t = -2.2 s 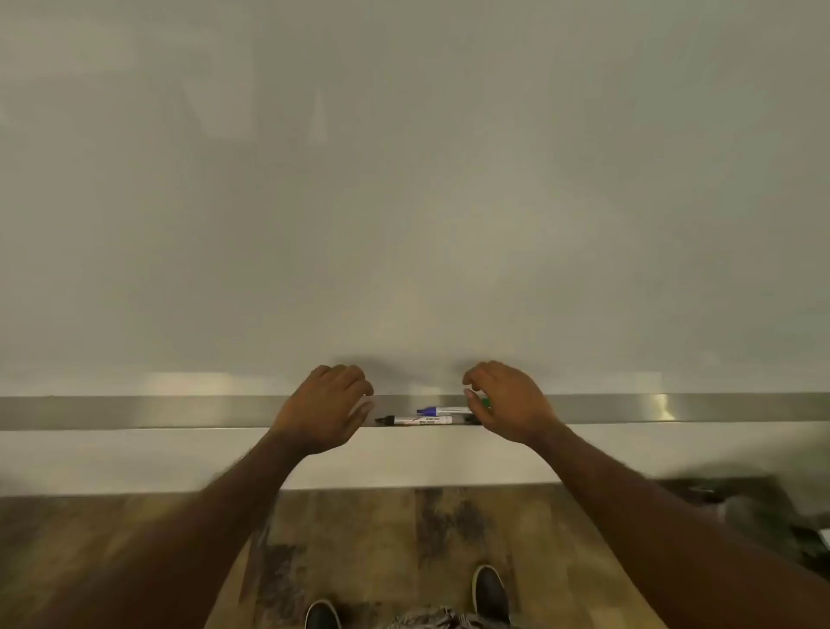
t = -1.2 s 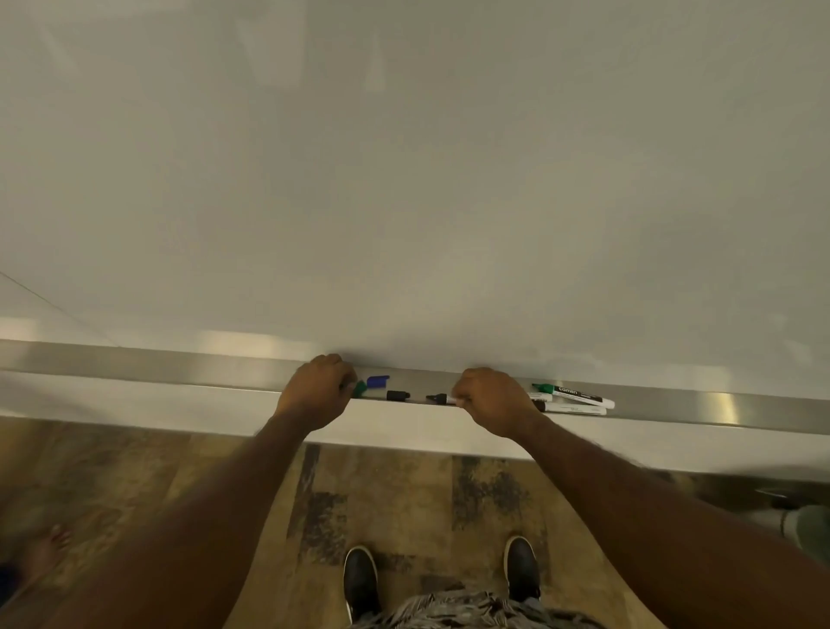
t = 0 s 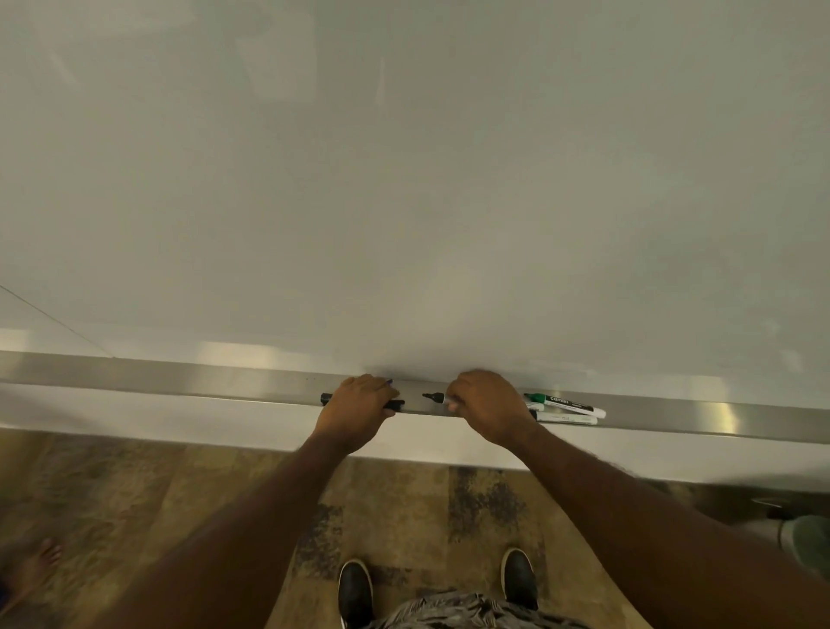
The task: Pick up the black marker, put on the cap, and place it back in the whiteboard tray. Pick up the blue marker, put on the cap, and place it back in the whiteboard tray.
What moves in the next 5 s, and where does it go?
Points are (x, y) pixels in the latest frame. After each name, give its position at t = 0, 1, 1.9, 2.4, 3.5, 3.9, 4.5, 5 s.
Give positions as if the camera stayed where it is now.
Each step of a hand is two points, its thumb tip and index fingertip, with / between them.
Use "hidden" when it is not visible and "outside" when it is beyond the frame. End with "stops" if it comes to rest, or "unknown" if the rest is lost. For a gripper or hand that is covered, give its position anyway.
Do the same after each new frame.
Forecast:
black marker with red-printed label: (449, 398) (475, 398) (483, 408) stops
blue marker: (496, 403) (496, 403) (496, 403) (498, 402) (484, 385) (486, 383) (490, 376) (483, 381)
black marker cap: (394, 405) (443, 395) (447, 403) (440, 408) stops
blue marker cap: (380, 389) (380, 389) (380, 389) (380, 389) (387, 391) (434, 377) (454, 372) (456, 380)
left hand: (394, 405)/(397, 390) (442, 402)/(449, 387) (446, 399)/(450, 398) (440, 407)/(443, 398) (386, 395)/(392, 382) (433, 387)/(433, 369) (446, 380)/(451, 363) (444, 383)/(450, 373)
right hand: (448, 399)/(450, 397) (469, 395)/(463, 386) (498, 395)/(497, 394) (515, 398)/(514, 405) (497, 387)/(493, 382) (496, 393)/(486, 382) (496, 381)/(490, 370) (492, 379)/(486, 376)

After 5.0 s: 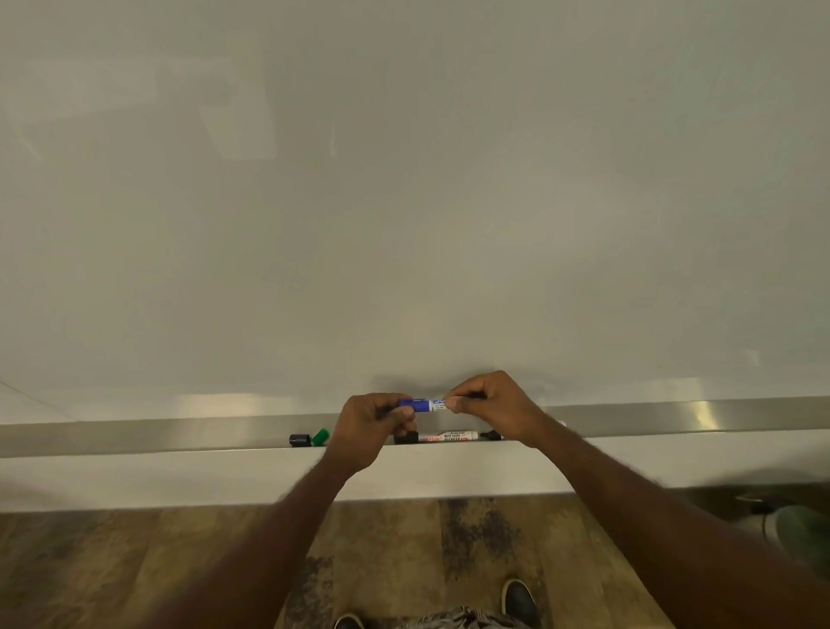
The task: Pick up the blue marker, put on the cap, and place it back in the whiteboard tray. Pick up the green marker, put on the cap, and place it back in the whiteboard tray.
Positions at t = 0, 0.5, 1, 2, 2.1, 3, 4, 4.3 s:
blue marker: (441, 405) (432, 418) (436, 423) (444, 425) stops
green marker: (531, 413) (531, 413) (531, 413) (517, 408) (517, 404) (458, 390) (478, 398) (528, 411)
blue marker cap: (415, 406) (408, 419) stops
green marker cap: (320, 437) (320, 437) (320, 437) (336, 419) (350, 410) (413, 390) (449, 401) (500, 413)
left hand: (404, 411)/(410, 400) (397, 418)/(409, 412) (390, 422)/(398, 417) (346, 427)/(349, 410) (354, 422)/(352, 401) (409, 398)/(413, 378) (411, 393)/(426, 394) (374, 393)/(395, 404)
right hand: (448, 401)/(442, 399) (450, 418)/(439, 414) (459, 414)/(448, 407) (527, 415)/(516, 410) (526, 414)/(516, 405) (455, 402)/(445, 389) (475, 407)/(468, 401) (523, 421)/(519, 415)

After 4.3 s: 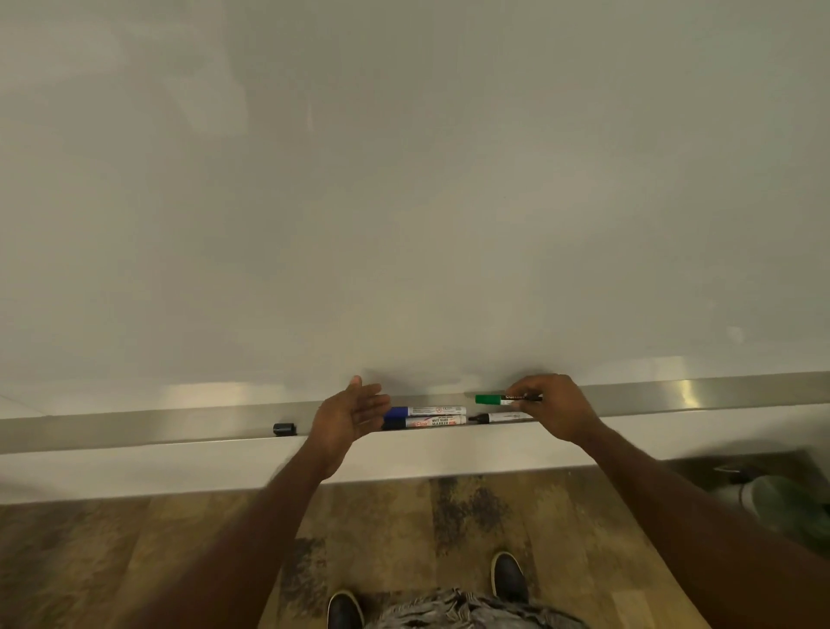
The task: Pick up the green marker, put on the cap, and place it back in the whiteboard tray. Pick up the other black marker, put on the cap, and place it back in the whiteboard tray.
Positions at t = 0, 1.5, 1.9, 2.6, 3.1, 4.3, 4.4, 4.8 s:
green marker: (516, 398) (509, 416) stops
black marker with white barrel: (506, 416) (499, 422) (501, 421) (482, 397) (462, 399) (481, 404) (497, 400) (514, 408)
green marker cap: (488, 399) (489, 417) stops
black marker cap: (284, 429) (290, 430) (304, 415) (400, 393) (414, 397) (453, 404) (468, 398) (487, 407)
left hand: (359, 381)/(381, 391) (288, 431)/(301, 424) (302, 422)/(312, 407) (397, 403)/(401, 391) (413, 406)/(414, 390) (440, 406)/(444, 388) (433, 406)/(436, 386) (411, 420)/(420, 402)
right hand: (511, 405)/(507, 398) (500, 427)/(500, 413) (502, 428)/(504, 414) (484, 401)/(481, 396) (466, 397)/(461, 391) (486, 403)/(479, 401) (503, 400)/(498, 400) (521, 411)/(518, 406)

